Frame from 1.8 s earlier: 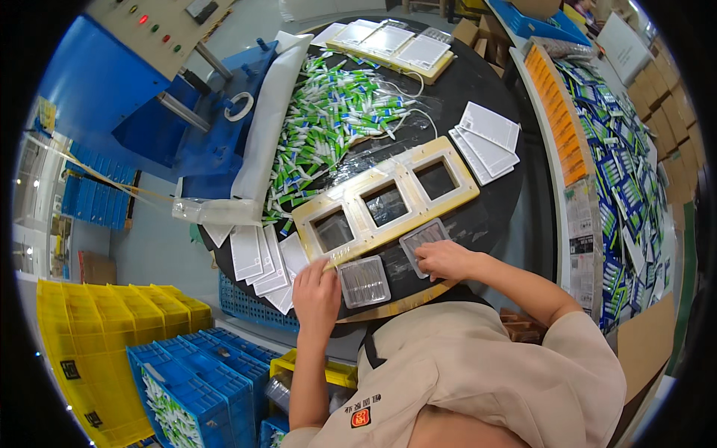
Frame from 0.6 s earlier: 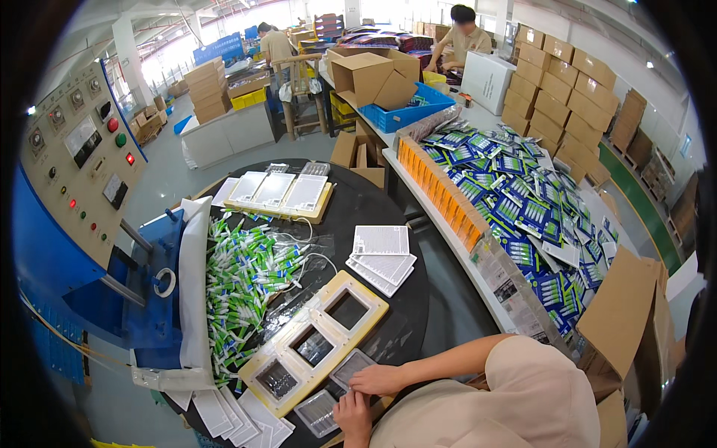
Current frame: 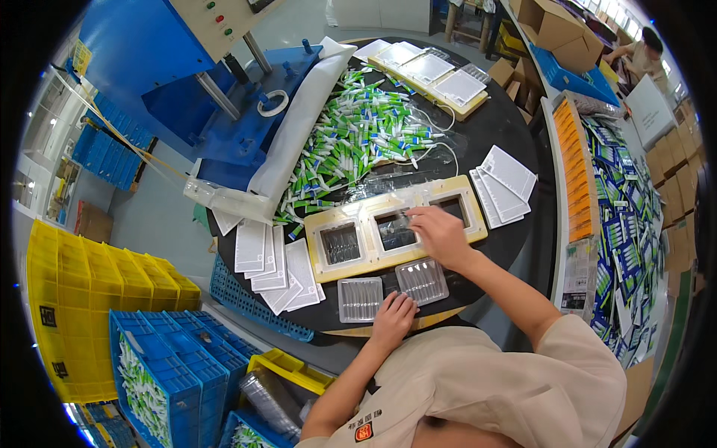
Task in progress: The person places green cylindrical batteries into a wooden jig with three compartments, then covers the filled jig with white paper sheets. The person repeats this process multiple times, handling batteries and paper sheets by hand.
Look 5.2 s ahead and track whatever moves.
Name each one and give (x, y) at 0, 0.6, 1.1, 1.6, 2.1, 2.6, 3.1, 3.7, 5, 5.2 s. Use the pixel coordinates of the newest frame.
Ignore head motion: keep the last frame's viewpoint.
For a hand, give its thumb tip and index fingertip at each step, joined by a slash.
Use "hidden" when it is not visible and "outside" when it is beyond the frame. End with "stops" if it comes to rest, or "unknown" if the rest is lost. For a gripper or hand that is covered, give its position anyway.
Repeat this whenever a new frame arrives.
clear plastic blister tray: (422, 281) (422, 281) (412, 277) (457, 211) (447, 215) stops
green and white tube: hidden hidden hidden hidden hidden hidden (292, 218) (300, 235) (316, 233) (318, 232)
green and white tube: hidden hidden hidden hidden hidden hidden (310, 174) (324, 228) stops
left hand: (414, 312)/(414, 302) (410, 306)/(408, 304) (409, 304)/(399, 284) (401, 300)/(383, 275) (411, 308)/(393, 281) (386, 282)/(374, 262) (306, 243)/(299, 236) (312, 249)/(309, 241) (354, 269)/(343, 249) (351, 268)/(344, 249)
right hand: (417, 233)/(416, 230) (386, 250)/(382, 237) (416, 305)/(414, 301) (450, 246)/(443, 236) (459, 241)/(447, 230) (454, 240)/(449, 230) (320, 183)/(324, 176) (347, 250)/(347, 243) (361, 239)/(359, 229) (359, 246)/(354, 234)

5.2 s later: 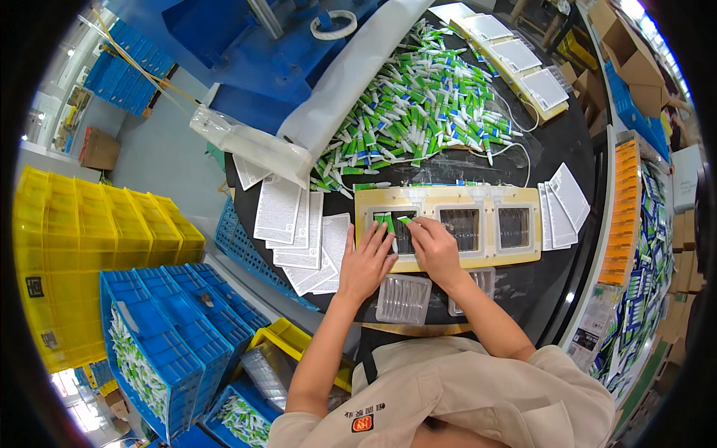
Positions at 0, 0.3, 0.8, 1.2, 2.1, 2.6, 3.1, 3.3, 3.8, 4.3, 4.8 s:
green and white tube: (406, 222) (394, 220) (397, 230) stops
green and white tube: hidden hidden hidden hidden (420, 225) (406, 229) stops
green and white tube: hidden hidden hidden hidden (347, 144) (347, 227) (405, 250) (434, 229) (412, 223) (414, 233) (414, 233)
left hand: (394, 256)/(392, 234) (391, 257)/(390, 232) (396, 260)/(395, 232) (395, 263)/(391, 229) (350, 150)/(343, 153) (332, 235)/(344, 238) (387, 250)/(393, 252) (403, 257)/(400, 232) (404, 261)/(399, 229) (385, 216)/(363, 181) (424, 155)/(432, 135)
right hand: (412, 236)/(411, 223) (398, 245)/(397, 230) (406, 236)/(405, 222) (397, 234)/(398, 219) (429, 249)/(427, 237) (408, 257)/(405, 246) (420, 253)/(416, 239) (440, 239)/(439, 230) (411, 252)/(409, 235) (406, 161)/(406, 137) (448, 151)/(444, 134)

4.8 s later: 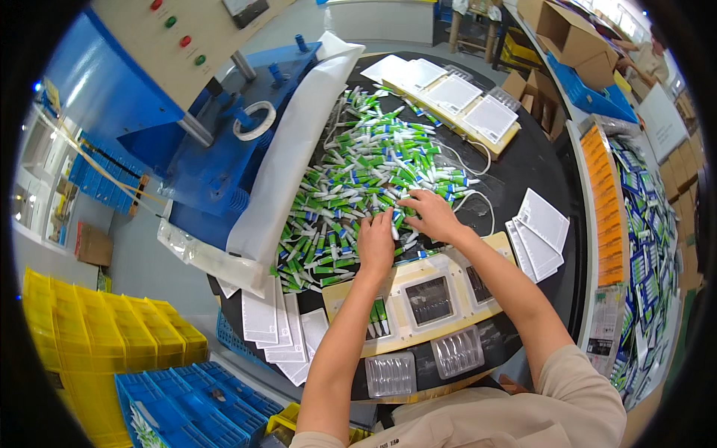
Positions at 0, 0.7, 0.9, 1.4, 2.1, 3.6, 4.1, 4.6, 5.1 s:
green and white tube: hidden (409, 224) (399, 265) (413, 298) stops
green and white tube: hidden (474, 251) (471, 283) (422, 294) stops
green and white tube: hidden hidden hidden hidden (364, 224) (431, 293) stops
green and white tube: hidden hidden hidden hidden (441, 224) (459, 287) (453, 289) (451, 289) (440, 287)
left hand: (385, 231)/(387, 210) (399, 249)/(400, 241) (397, 269)/(397, 257) (411, 321)/(416, 307) (378, 239)/(377, 236) (437, 311)/(437, 301) (438, 316)/(442, 302) (441, 317)/(438, 299) (440, 321)/(437, 298)
right hand: (407, 221)/(399, 205) (470, 256)/(461, 244) (471, 289)/(467, 275) (424, 316)/(421, 296) (438, 230)/(440, 227) (467, 296)/(468, 286) (459, 300)/(459, 291) (463, 305)/(461, 292) (446, 315)/(444, 302)

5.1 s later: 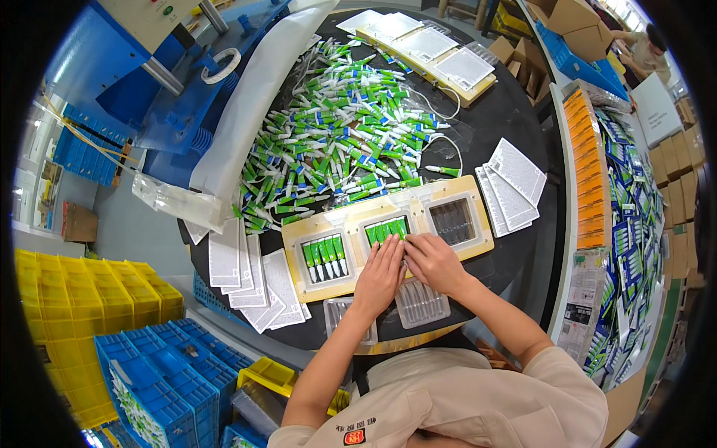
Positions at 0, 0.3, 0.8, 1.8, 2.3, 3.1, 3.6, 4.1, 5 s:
green and white tube: hidden hidden (336, 166) (434, 215) (436, 220) stops
green and white tube: hidden hidden (392, 164) (442, 214) stops
green and white tube: (444, 170) (444, 170) (440, 170) (434, 170) (453, 215) stops
green and white tube: hidden hidden hidden hidden hidden (397, 157) (458, 209) (456, 209) (460, 218)
green and white tube: hidden hidden hidden hidden hidden (406, 154) (474, 212) (463, 209) (460, 206)
left hand: (405, 267)/(401, 241) (403, 266)/(402, 241) (353, 182)/(350, 176) (450, 254)/(441, 225) unknown
right hand: (410, 260)/(408, 245) (412, 231)/(409, 219) (408, 188)/(407, 184) (442, 170)/(444, 165) (462, 238)/(451, 226) (402, 168)/(408, 165) (477, 228)/(478, 216) (459, 230)/(460, 215) (453, 230)/(451, 215)

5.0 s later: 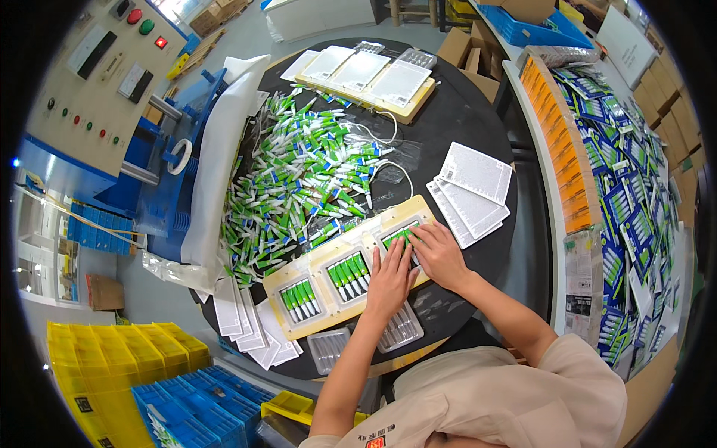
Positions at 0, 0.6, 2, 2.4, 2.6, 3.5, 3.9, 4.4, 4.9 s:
green and white tube: (413, 228) (424, 243) (424, 243) (424, 243) (424, 243) hidden hidden hidden hidden
white backing card: (476, 172) (474, 171) (432, 206) (432, 194) (438, 193) (413, 247) (412, 253) stops
white backing card: (227, 307) (227, 307) (227, 307) (227, 307) (228, 307) (237, 324) (283, 307) (308, 297) (307, 295)
white backing card: hidden hidden (458, 189) (458, 189) (458, 189) (458, 189) (458, 191) (425, 195) (357, 275)
left hand: (417, 270)/(408, 245) (429, 276)/(415, 242) (295, 361)/(279, 340) (293, 355)/(282, 332) (258, 342)/(245, 324) (241, 358)/(237, 341) (294, 338)/(291, 317) (330, 326)/(324, 306) (342, 326)/(326, 304)
right hand: (418, 251)/(412, 237) (500, 189)/(485, 172) (486, 225)/(464, 204) (472, 209)/(452, 194) (480, 202)/(469, 191) (407, 286)/(402, 271) (480, 218)/(466, 196) (465, 222)/(446, 200) (375, 303)/(358, 285)

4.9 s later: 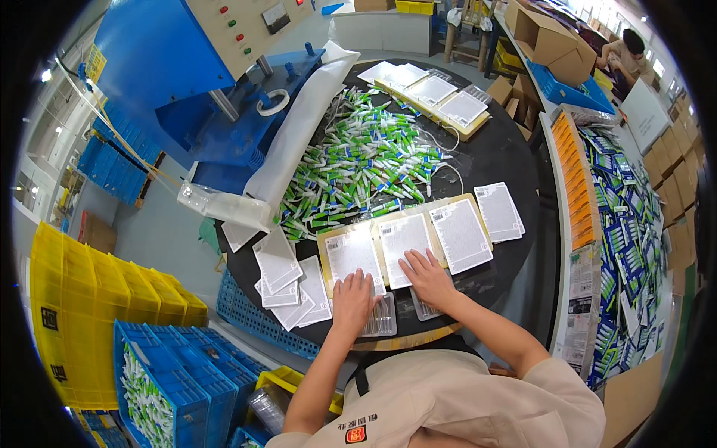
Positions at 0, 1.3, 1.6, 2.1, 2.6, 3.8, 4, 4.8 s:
sealed blister packs: (430, 91) (430, 91) (430, 91) (430, 91) (466, 200) (440, 218) (493, 193) hidden
clear plastic blister tray: hidden hidden hidden hidden hidden (361, 307) (359, 307) (346, 260)
left hand: (377, 299)/(367, 274) (396, 267)/(383, 238) (286, 331)/(300, 325) (306, 375)/(322, 367) (319, 344)/(335, 338) (360, 334)/(358, 325) (354, 330)/(355, 325) (347, 285)/(349, 283)
right hand: (414, 280)/(403, 260) (505, 192)/(510, 182) (534, 214)/(529, 219) (488, 309)/(482, 313) (460, 263)/(446, 248) (475, 251)/(472, 236) (535, 214)/(533, 210) (451, 311)/(450, 305)

